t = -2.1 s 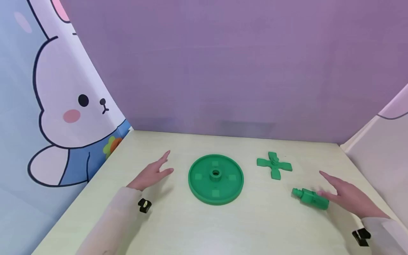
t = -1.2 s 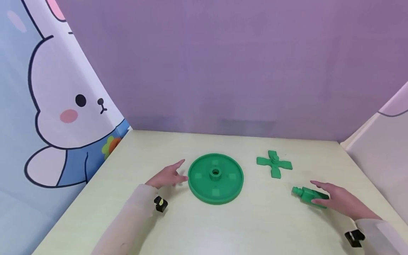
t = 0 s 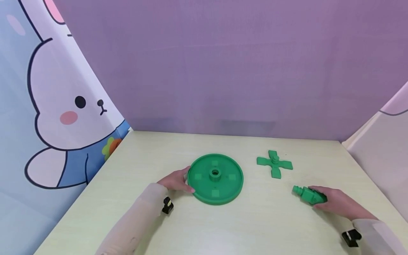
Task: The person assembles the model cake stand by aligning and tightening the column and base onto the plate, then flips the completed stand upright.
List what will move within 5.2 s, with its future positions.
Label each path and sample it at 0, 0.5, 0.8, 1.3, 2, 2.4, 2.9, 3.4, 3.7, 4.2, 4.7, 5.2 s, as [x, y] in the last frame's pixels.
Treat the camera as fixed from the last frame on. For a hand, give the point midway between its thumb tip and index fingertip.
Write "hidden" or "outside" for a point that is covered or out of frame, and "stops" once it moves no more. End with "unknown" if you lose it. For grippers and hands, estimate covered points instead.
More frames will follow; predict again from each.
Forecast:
green threaded column: [310, 196] [309, 194] [307, 191] [295, 187] [271, 182] [255, 175] [243, 171] [231, 170] [227, 169] [225, 167] [223, 164] [221, 161]
right hand: [310, 198] [309, 196] [308, 194] [296, 189] [271, 184] [255, 177] [243, 172] [232, 171] [228, 170] [226, 166] [224, 164] [220, 160]

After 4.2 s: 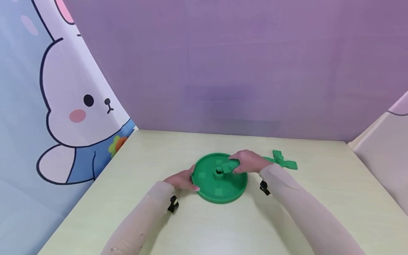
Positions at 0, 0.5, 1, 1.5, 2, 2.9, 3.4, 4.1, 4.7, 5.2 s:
green threaded column: [229, 166] [227, 164] [225, 161] [224, 161] [221, 162] stops
right hand: [230, 166] [228, 164] [224, 160] [219, 158] [216, 157] [219, 155] [220, 155] stops

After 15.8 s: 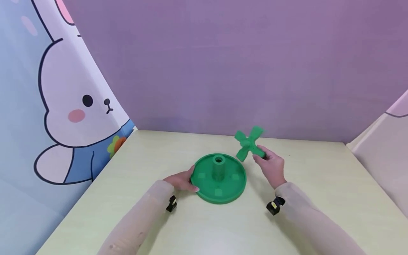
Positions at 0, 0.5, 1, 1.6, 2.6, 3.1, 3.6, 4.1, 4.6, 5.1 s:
green cross-shaped base: [249, 143] [234, 144] [232, 144] [223, 149] [219, 155] [218, 156] stops
right hand: [255, 151] [241, 151] [240, 151] [232, 157] [231, 161] [229, 165] [235, 160] [227, 153] [220, 161] [219, 164]

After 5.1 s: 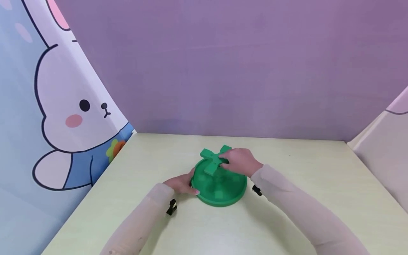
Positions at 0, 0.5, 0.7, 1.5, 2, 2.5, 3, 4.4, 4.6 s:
right hand: [219, 163] [222, 155] [222, 159] [219, 164] [225, 156] [223, 158] [223, 165] [221, 165] [226, 155]

